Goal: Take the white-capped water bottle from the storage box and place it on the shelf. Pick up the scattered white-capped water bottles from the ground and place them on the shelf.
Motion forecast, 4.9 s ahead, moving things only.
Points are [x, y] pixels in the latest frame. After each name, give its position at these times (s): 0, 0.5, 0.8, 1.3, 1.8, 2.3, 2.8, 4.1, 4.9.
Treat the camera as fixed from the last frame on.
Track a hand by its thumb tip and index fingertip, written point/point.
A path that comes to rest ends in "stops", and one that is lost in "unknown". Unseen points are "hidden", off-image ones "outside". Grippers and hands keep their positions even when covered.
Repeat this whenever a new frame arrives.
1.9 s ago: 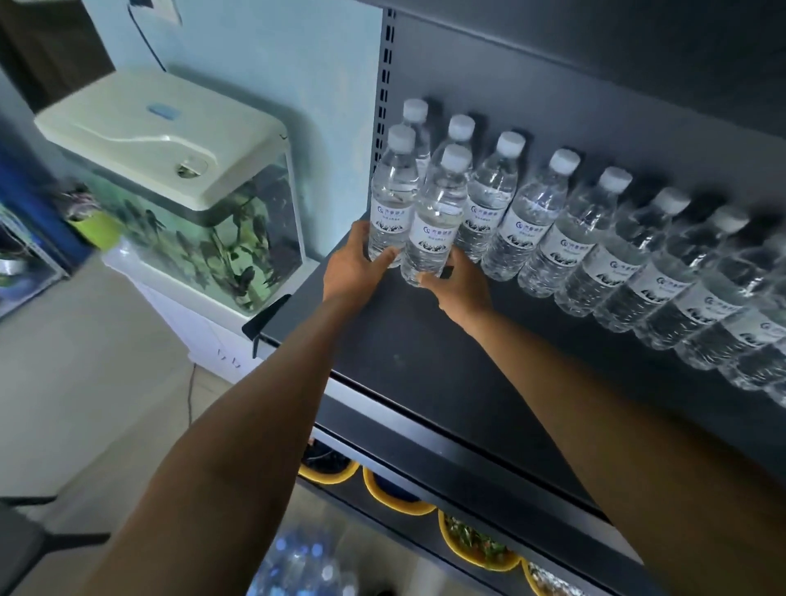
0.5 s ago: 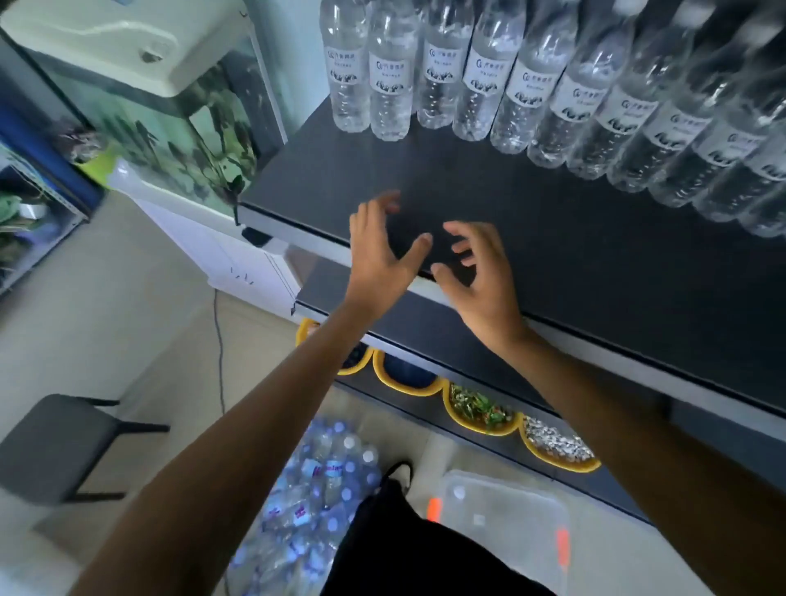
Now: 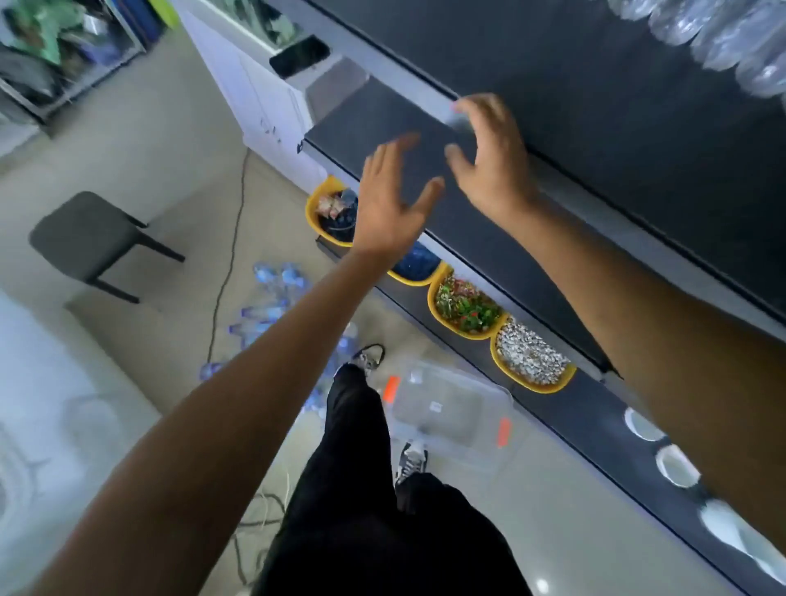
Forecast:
white-capped water bottle: [414, 382] [414, 382] [414, 382] [414, 382] [409, 381] [392, 400] [373, 375] outside outside
left hand: [436, 179]/[417, 149] [366, 380]/[349, 363] [370, 437]/[350, 426] [371, 434]/[364, 445] [376, 414]/[377, 417] [393, 418]/[383, 394] [393, 409]/[358, 371] outside outside
right hand: [453, 151]/[456, 118] [430, 388]/[428, 370] [424, 431]/[425, 412] [415, 402]/[425, 391] [405, 384]/[416, 373] [393, 407]/[399, 395] [375, 391]/[381, 356] outside outside

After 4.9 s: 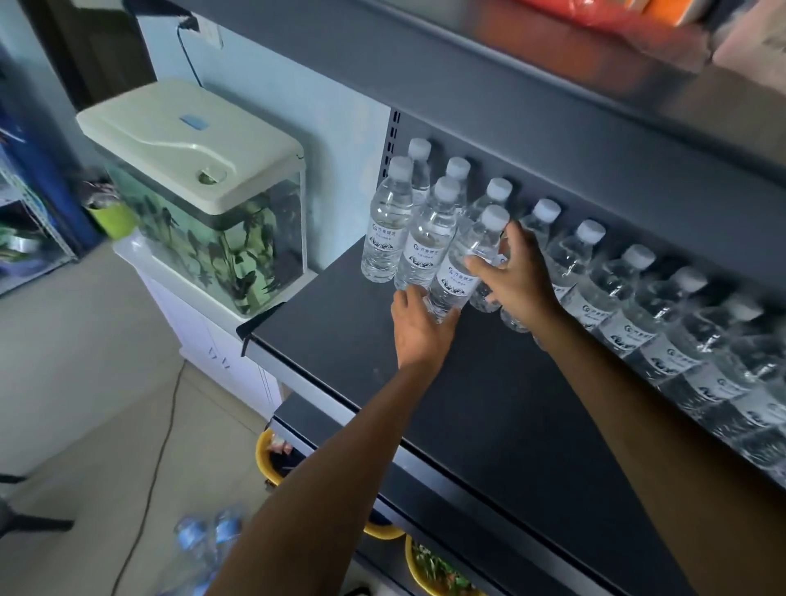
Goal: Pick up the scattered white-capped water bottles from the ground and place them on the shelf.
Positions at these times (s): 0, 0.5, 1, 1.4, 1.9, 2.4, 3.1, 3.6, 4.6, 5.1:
left hand: [456, 311]/[428, 301] [450, 309]/[431, 294] [462, 422]/[444, 399] outside outside outside outside outside outside outside
right hand: [465, 256]/[488, 231] [467, 250]/[493, 228] [487, 400]/[498, 369] outside outside outside outside outside outside outside

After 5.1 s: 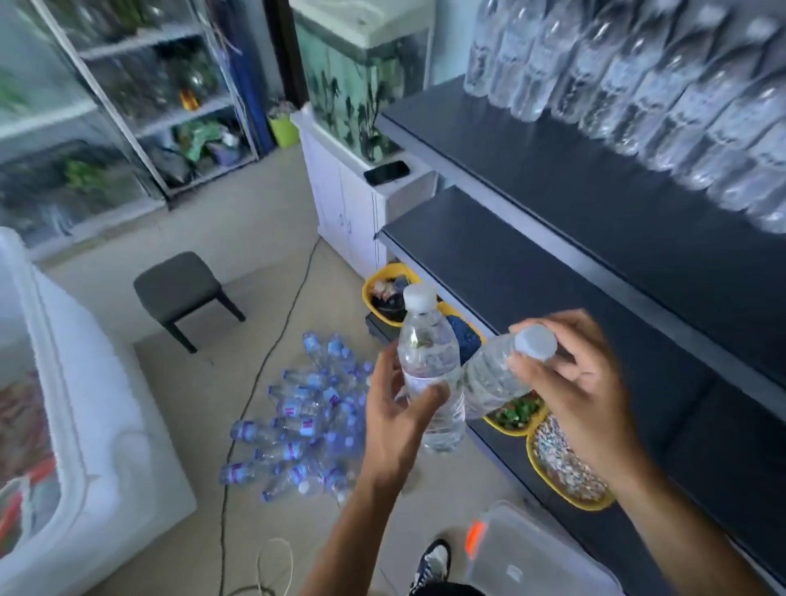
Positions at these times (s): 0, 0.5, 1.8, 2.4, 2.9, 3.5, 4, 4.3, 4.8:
white-capped water bottle: [431, 369] [555, 177] [577, 120] [577, 121] [582, 110] [572, 71] [573, 70] [573, 69] [570, 76]
white-capped water bottle: [501, 369] [726, 185] [663, 91] [673, 86] [658, 124] [612, 83] [611, 79] [610, 82] [607, 85]
left hand: [442, 390]/[426, 350] [549, 192]/[537, 161] [570, 173]/[546, 146] [571, 174]/[542, 153] [572, 163]/[546, 147] [565, 120]/[533, 116] [559, 122]/[533, 117] [554, 125]/[533, 122] [558, 140]/[530, 115]
right hand: [512, 349]/[516, 334] [739, 113]/[739, 94] [679, 92]/[679, 79] [658, 108]/[691, 98] [594, 201]/[636, 183] [569, 145]/[608, 136] [568, 145]/[598, 140] stops

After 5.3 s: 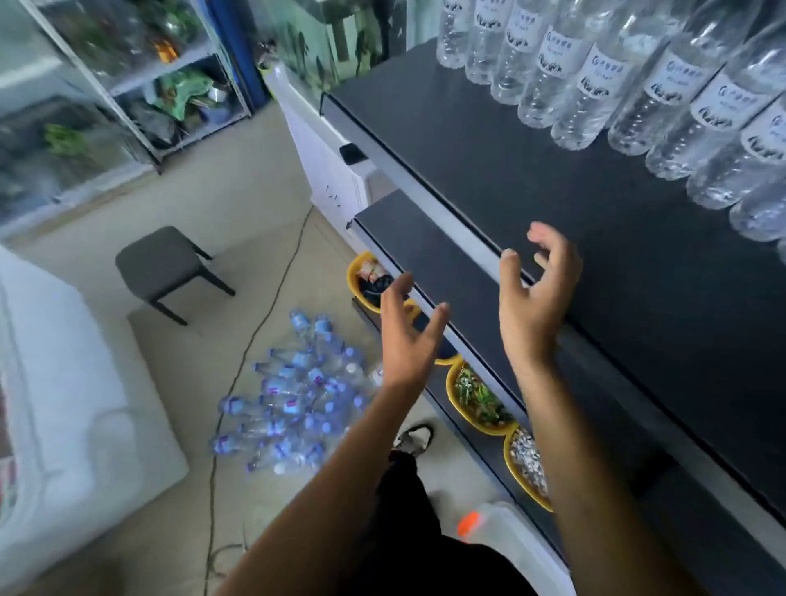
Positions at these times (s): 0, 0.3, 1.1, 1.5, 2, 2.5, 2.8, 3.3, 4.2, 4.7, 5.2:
white-capped water bottle: [289, 466] [289, 466] [289, 466] [285, 461] [276, 476] [254, 464] [253, 445] [438, 362] [629, 152] [635, 152] [660, 97]
white-capped water bottle: hidden [343, 453] [343, 453] [343, 450] [334, 452] [327, 424] [351, 396] [532, 322] [695, 179] [691, 209] [718, 140]
left hand: [446, 305]/[419, 281] [332, 489]/[308, 478] [308, 492]/[290, 499] [299, 460]/[281, 460] [289, 474]/[276, 471] [265, 467]/[260, 454] [240, 439]/[246, 407] [440, 336]/[429, 281] [648, 157]/[648, 109] [601, 227]/[597, 179] [622, 171]/[592, 142]
right hand: [513, 256]/[529, 234] [426, 394]/[430, 376] [358, 482]/[354, 464] [342, 469]/[335, 457] [327, 460]/[337, 447] [327, 420]/[334, 409] [374, 382]/[349, 375] [624, 261]/[518, 257] [718, 156]/[739, 137] [604, 253]/[665, 241] [634, 197]/[688, 198]

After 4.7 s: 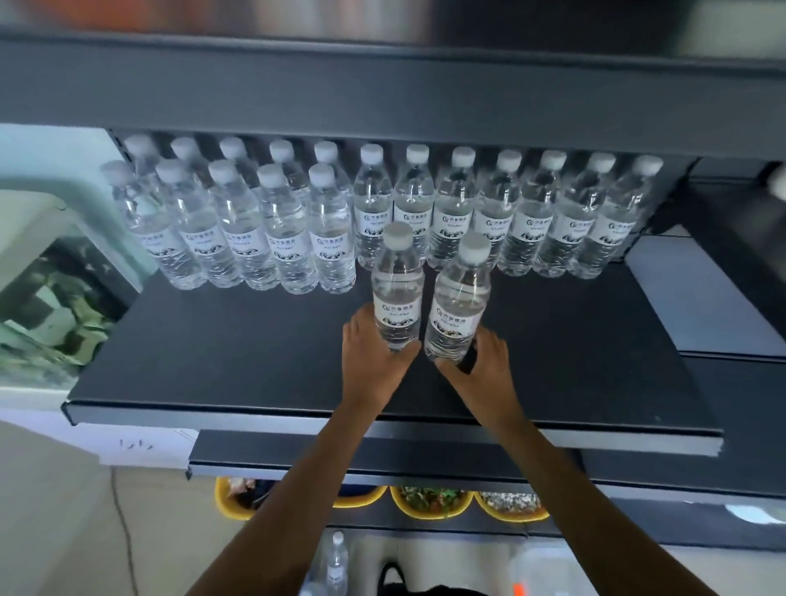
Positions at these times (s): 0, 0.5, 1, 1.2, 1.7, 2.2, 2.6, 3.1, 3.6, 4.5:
white-capped water bottle: [398, 289] [378, 243] [373, 239] stops
white-capped water bottle: [458, 301] [428, 247] [418, 238] stops
left hand: [420, 342]/[388, 312] [395, 293]/[360, 286] [392, 290]/[359, 291] [388, 290]/[358, 291] [384, 288]/[356, 293] [380, 305]/[353, 300] [319, 485]/[310, 473] outside outside outside
right hand: [437, 357]/[458, 321] [416, 302]/[442, 281] [413, 290]/[438, 262] [409, 291]/[431, 267] [408, 291]/[432, 264] [406, 291]/[430, 262] [402, 367]/[415, 323] outside/[364, 572] outside [326, 586]/[339, 558]

